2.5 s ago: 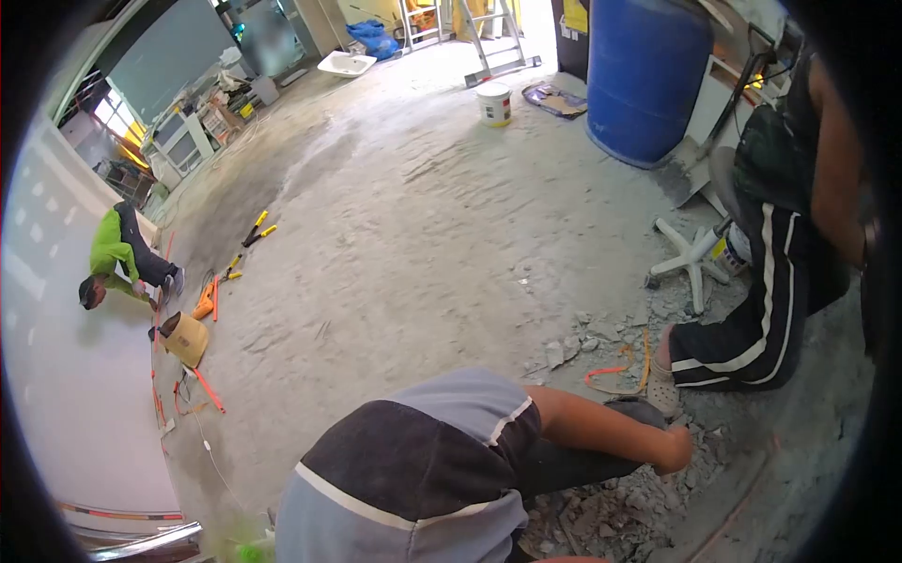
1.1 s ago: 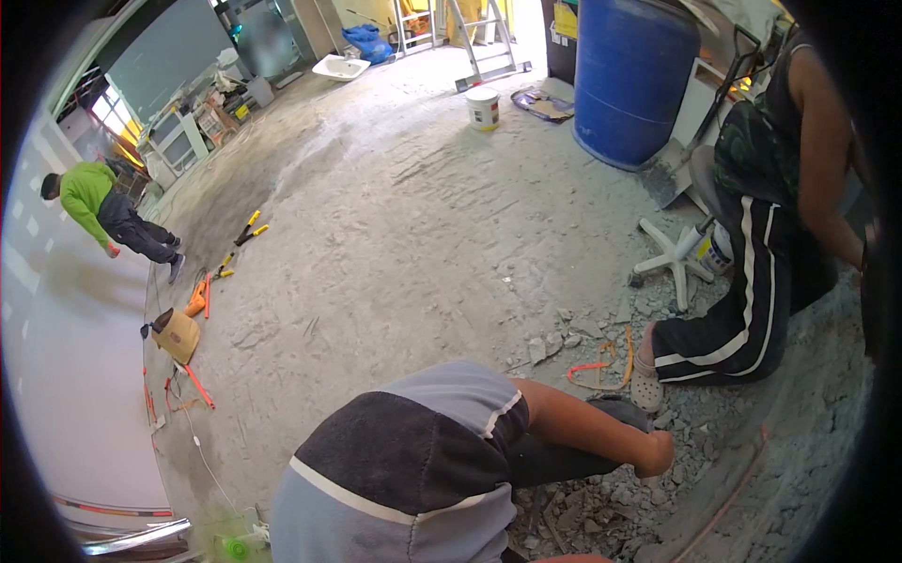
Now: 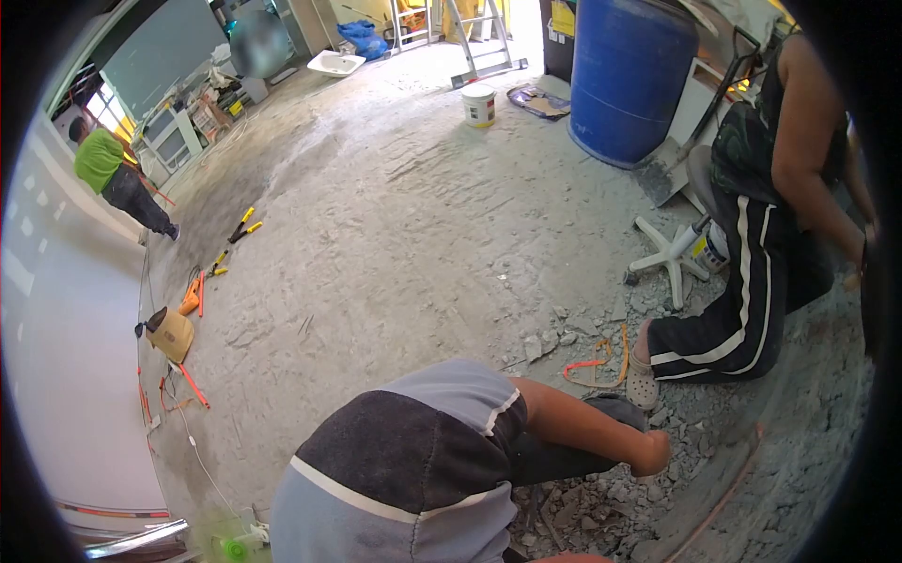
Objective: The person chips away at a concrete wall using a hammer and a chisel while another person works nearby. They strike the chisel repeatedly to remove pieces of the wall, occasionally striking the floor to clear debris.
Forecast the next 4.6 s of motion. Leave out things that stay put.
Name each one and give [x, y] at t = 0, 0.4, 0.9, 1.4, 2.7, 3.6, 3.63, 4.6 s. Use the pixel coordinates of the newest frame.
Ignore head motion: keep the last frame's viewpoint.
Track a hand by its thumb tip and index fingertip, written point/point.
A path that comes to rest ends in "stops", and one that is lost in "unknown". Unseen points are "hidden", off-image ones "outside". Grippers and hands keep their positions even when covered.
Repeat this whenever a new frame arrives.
left hand: [630, 467]/[641, 459] [631, 466]/[640, 459] [649, 477]/[646, 459] unknown
right hand: [623, 503]/[603, 510] [621, 508]/[600, 514] outside unknown

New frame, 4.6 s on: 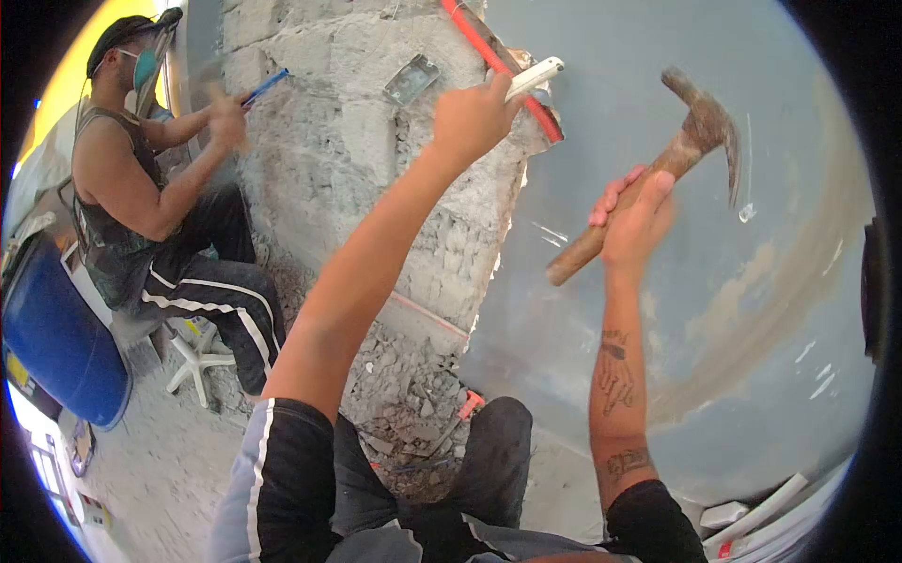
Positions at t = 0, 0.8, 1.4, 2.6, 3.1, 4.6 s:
claw hammer with wooden handle: [662, 172] [661, 172] [576, 139] [621, 88] [582, 28] [614, 177]
chisel with white handle: [530, 79] [528, 79] [523, 80] [502, 57] [503, 63] [529, 80]
left hand: [525, 97]/[499, 90] [524, 98]/[498, 92] [520, 95]/[494, 85] [499, 69]/[486, 80] [504, 79]/[487, 82] [525, 100]/[497, 94]
right hand: [669, 168]/[630, 174] [644, 152]/[605, 157] [582, 116]/[562, 150] [615, 54]/[612, 88] [558, 16]/[581, 32] [612, 183]/[574, 180]

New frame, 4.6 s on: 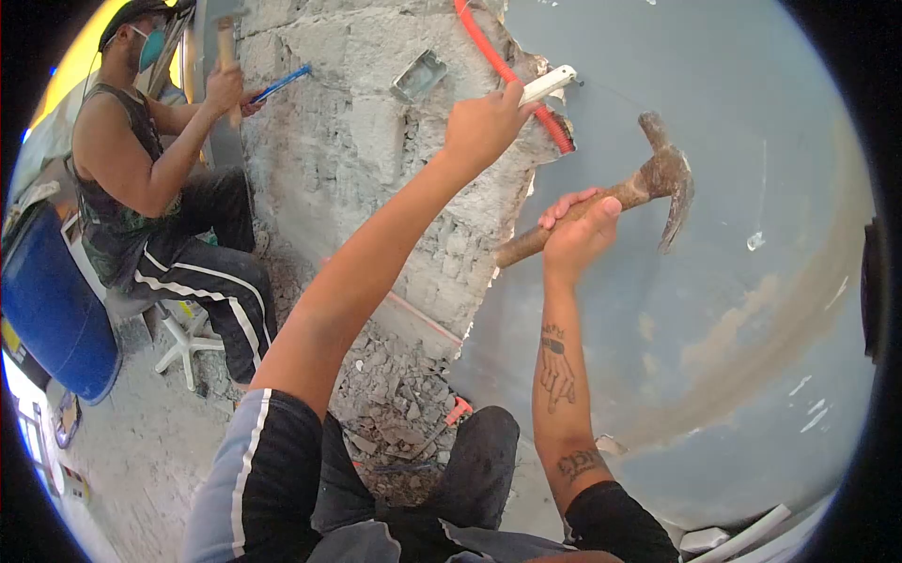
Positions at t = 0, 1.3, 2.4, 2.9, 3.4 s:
claw hammer with wooden handle: [624, 194] [613, 111] [650, 37] [634, 64] [655, 32]
chisel with white handle: [544, 86] [507, 48] [519, 49] [516, 54] [518, 65]
left hand: [538, 107]/[510, 98] [498, 59]/[494, 86] [512, 61]/[500, 82] [512, 70]/[495, 84] [518, 80]/[501, 87]
right hand: [623, 200]/[582, 194] [614, 92]/[597, 124] [603, 5]/[617, 38] [602, 51]/[617, 77] outside/[624, 21]

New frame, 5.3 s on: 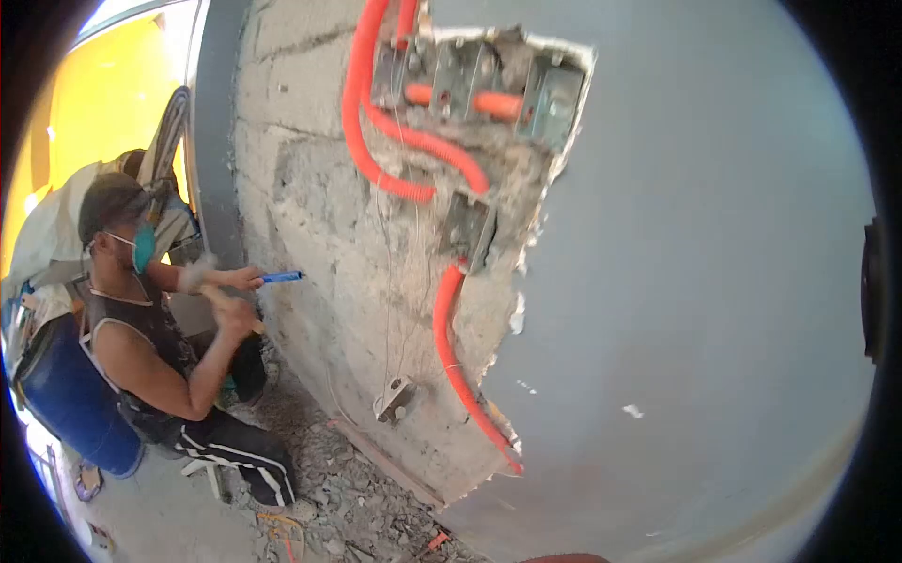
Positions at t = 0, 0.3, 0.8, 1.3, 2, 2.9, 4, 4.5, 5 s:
claw hammer with wooden handle: hidden hidden outside [540, 562] [565, 537] [533, 554] [493, 528] [471, 562] [498, 532]
chisel with white handle: hidden hidden [380, 543] [482, 471] [485, 479] [486, 440] [487, 433] [491, 422] [482, 445]

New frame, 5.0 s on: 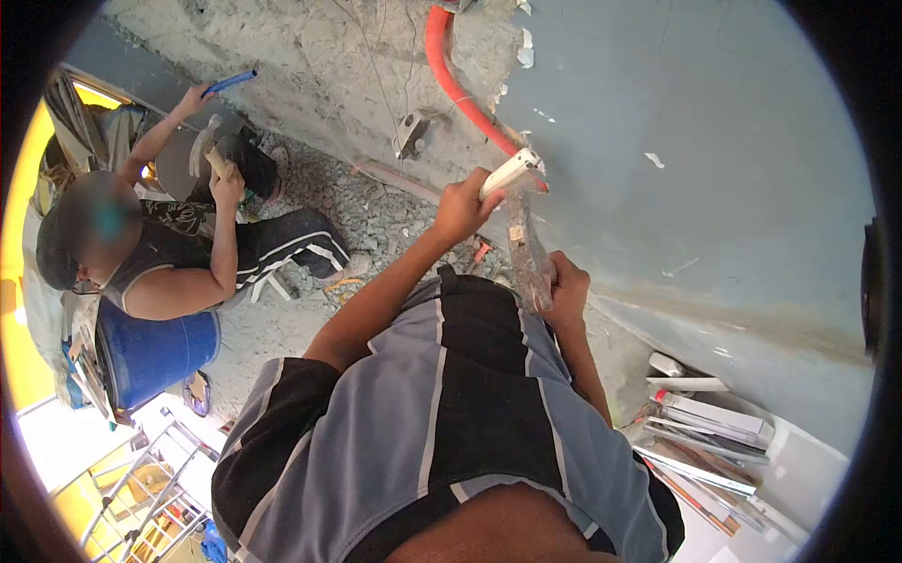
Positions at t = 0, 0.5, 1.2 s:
claw hammer with wooden handle: [533, 263] [532, 281] [526, 227]
right hand: [528, 268]/[544, 263] [526, 286]/[547, 267] [524, 258]/[549, 245]

